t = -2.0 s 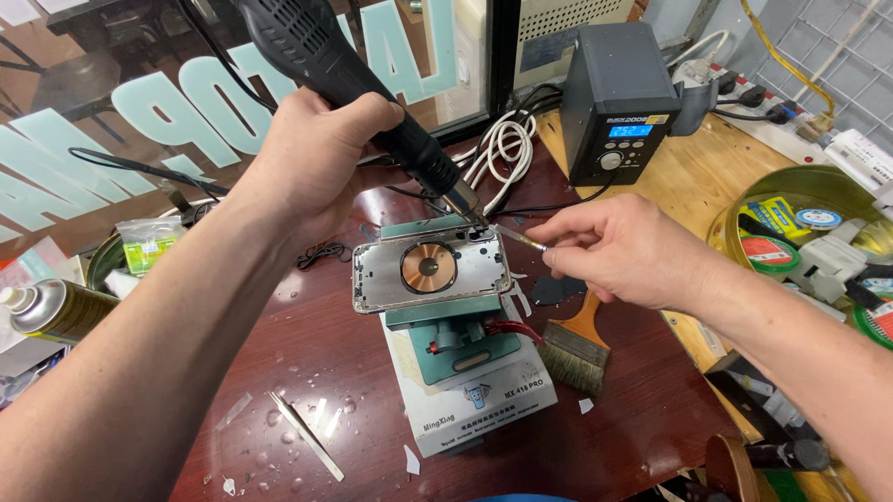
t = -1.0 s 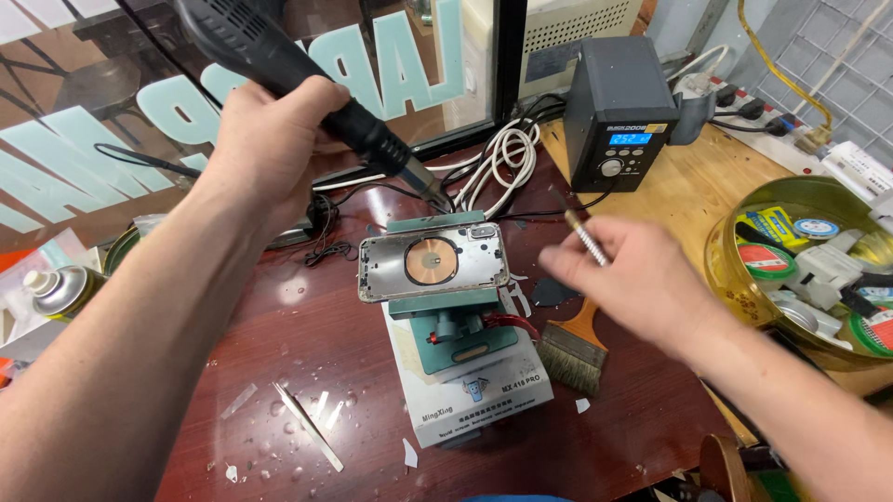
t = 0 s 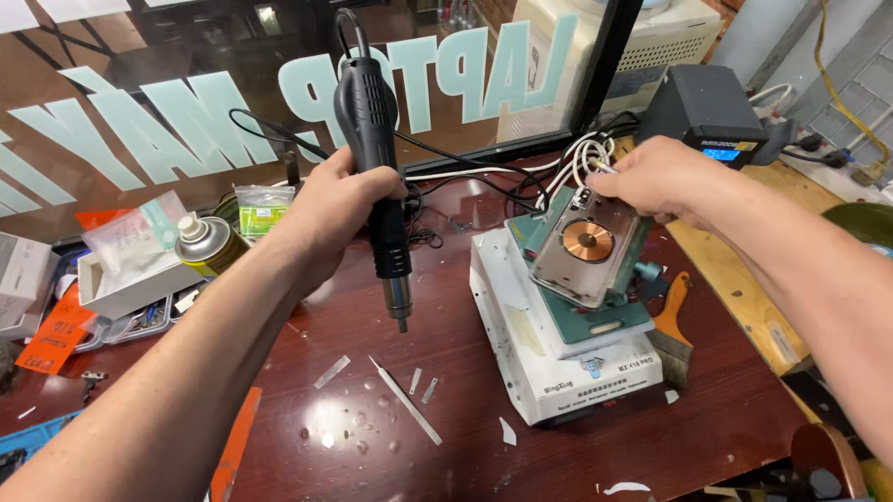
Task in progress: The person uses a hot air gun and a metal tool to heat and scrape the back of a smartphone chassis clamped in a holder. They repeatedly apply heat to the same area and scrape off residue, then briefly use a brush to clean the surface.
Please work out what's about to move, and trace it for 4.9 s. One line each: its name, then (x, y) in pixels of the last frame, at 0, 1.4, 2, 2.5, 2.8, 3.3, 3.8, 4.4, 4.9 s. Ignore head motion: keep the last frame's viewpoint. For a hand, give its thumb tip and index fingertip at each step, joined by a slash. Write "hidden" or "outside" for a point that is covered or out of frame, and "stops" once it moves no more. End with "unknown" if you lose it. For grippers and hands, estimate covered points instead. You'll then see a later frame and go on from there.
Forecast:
black hot air gun: (380, 188) (395, 182) (401, 182) (393, 174) (389, 103) (460, 86) (492, 78) (510, 81) (512, 83)
metal scraper knife: (603, 166) (695, 270) (552, 199) (498, 217) (570, 233) (559, 244) (546, 238) (541, 246) (542, 236)
smartphone chassis with copper coil: (587, 244) (585, 241) (590, 273) (580, 223) (569, 223) stops
green swivel clamp holder: (583, 279) (570, 274) (550, 273) (551, 288) (517, 249) stops
left hand: (395, 186)/(388, 175) (414, 190)/(408, 178) (414, 193)/(411, 180) (408, 183)/(401, 172) (415, 113)/(409, 107) (488, 86)/(483, 89) (518, 92)/(511, 82) (533, 95)/(521, 76) (533, 98)/(521, 82)
right hand: (588, 186)/(613, 210) (662, 281)/(685, 296) (544, 219)/(546, 209) (503, 243)/(500, 234) (562, 249)/(563, 228) (578, 263)/(562, 244) (550, 262)/(547, 245) (535, 260)/(542, 245) (544, 253)/(540, 247)

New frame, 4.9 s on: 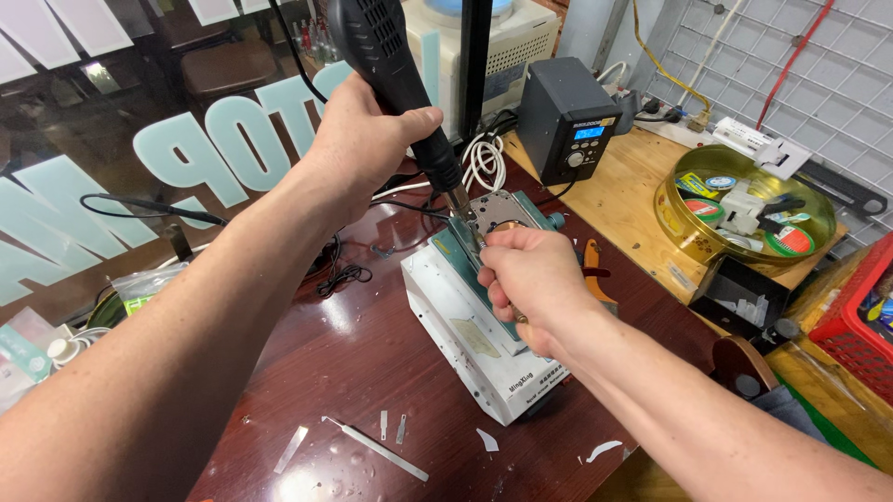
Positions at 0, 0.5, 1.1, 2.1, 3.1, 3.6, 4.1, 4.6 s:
black hot air gun: (412, 100) (406, 97) (400, 98) (388, 96) (389, 99) stops
metal scraper knife: (479, 240) (479, 236) (507, 239) (506, 222) (507, 221) (506, 225) (505, 231) (508, 220)
left hand: (436, 111)/(420, 98) (434, 107)/(422, 95) (425, 109)/(414, 96) (420, 103)/(409, 95) (422, 105)/(405, 95) (422, 112)/(406, 101) stops
right hand: (485, 256)/(479, 251) (492, 258)/(486, 242) (511, 259)/(508, 240) (529, 231)/(517, 218) (540, 233)/(521, 220) (537, 233)/(517, 222) (530, 234)/(514, 226) (527, 225)/(514, 217)

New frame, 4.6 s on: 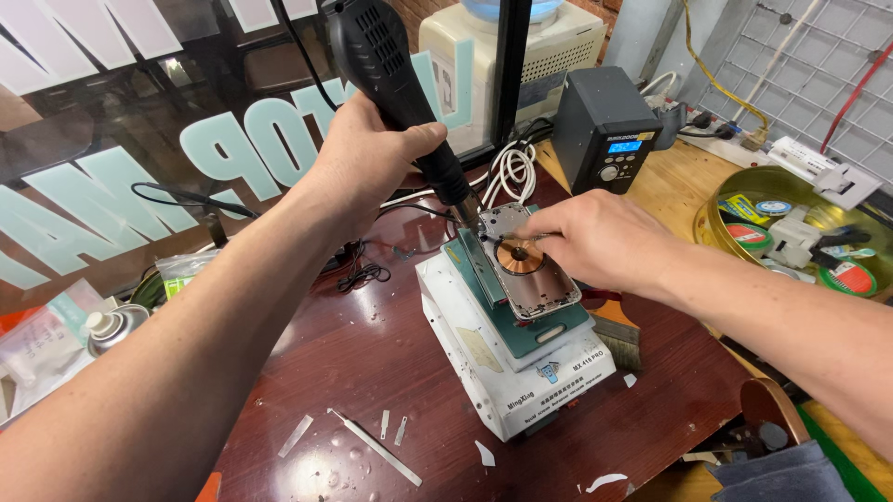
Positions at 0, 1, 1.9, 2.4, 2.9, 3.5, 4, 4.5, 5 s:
black hot air gun: (410, 114) (408, 111) (311, 162) (350, 140) (375, 134) (370, 129) (386, 119) (397, 114) (377, 123)
metal scraper knife: (519, 237) (524, 234) (510, 247) (507, 255) (499, 255) (493, 245) (498, 242) (495, 246) (513, 217)
left hand: (440, 128)/(427, 114) (440, 125)/(429, 109) (349, 176)/(344, 168) (385, 151)/(379, 141) (404, 141)/(397, 134) (396, 137)/(392, 131) (409, 126)/(402, 119) (421, 117)/(416, 104) (403, 132)/(390, 117)
right hand: (538, 244)/(526, 234) (533, 243)/(520, 232) (522, 254)/(516, 244) (513, 268)/(510, 252) (498, 267)/(499, 253) (502, 256)/(496, 247) (506, 252)/(501, 248) (508, 255)/(499, 250) (521, 244)/(518, 224)

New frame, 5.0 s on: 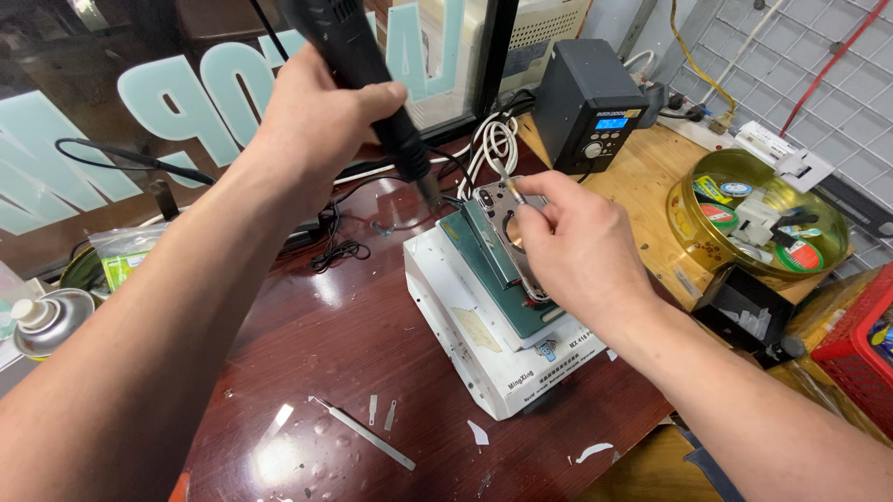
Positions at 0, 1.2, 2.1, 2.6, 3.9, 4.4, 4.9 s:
black hot air gun: (370, 81) (403, 140) (432, 168) (431, 167) (427, 166) (424, 166) (427, 158)
metal scraper knife: (513, 192) (594, 292) (594, 290) (588, 280) (581, 268) stops
left hand: (400, 92)/(384, 75) (433, 142)/(440, 157) (463, 174)/(461, 179) (465, 173)/(461, 175) (460, 174)/(459, 177) (455, 173)/(456, 176) (460, 165)/(457, 169)
right hand: (522, 220)/(517, 200) (609, 321)/(595, 291) (609, 312)/(590, 289) (606, 302)/(580, 287) (596, 287)/(578, 268) (591, 282)/(574, 262) (598, 285)/(584, 266)

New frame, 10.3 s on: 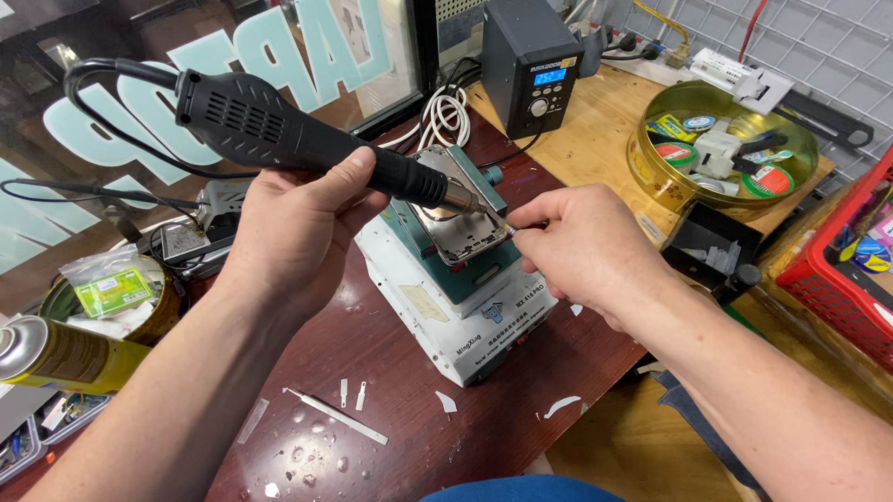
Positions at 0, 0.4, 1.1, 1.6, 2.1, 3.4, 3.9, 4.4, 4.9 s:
black hot air gun: (326, 146) (324, 149) (326, 144) (324, 142) (327, 142) (321, 103) (316, 103) (309, 99) (295, 95)
metal scraper knife: (504, 226) (507, 227) (504, 219) (500, 213) (499, 212) (488, 190) (482, 185) (474, 177) (460, 168)
left hand: (363, 154)/(363, 154) (358, 156)/(359, 156) (362, 150)/(360, 151) (360, 148)/(358, 151) (362, 147)/(361, 152) (361, 112)/(355, 113) (356, 110)/(352, 115) (347, 107)/(345, 109) (334, 100)/(331, 98)
right hand: (517, 243)/(508, 232) (515, 241)/(508, 232) (516, 233)/(507, 220) (513, 227)/(502, 215) (507, 221)/(500, 210) (503, 205)/(490, 190) (497, 198)/(486, 183) (489, 193)/(476, 181) (477, 182)/(466, 169)

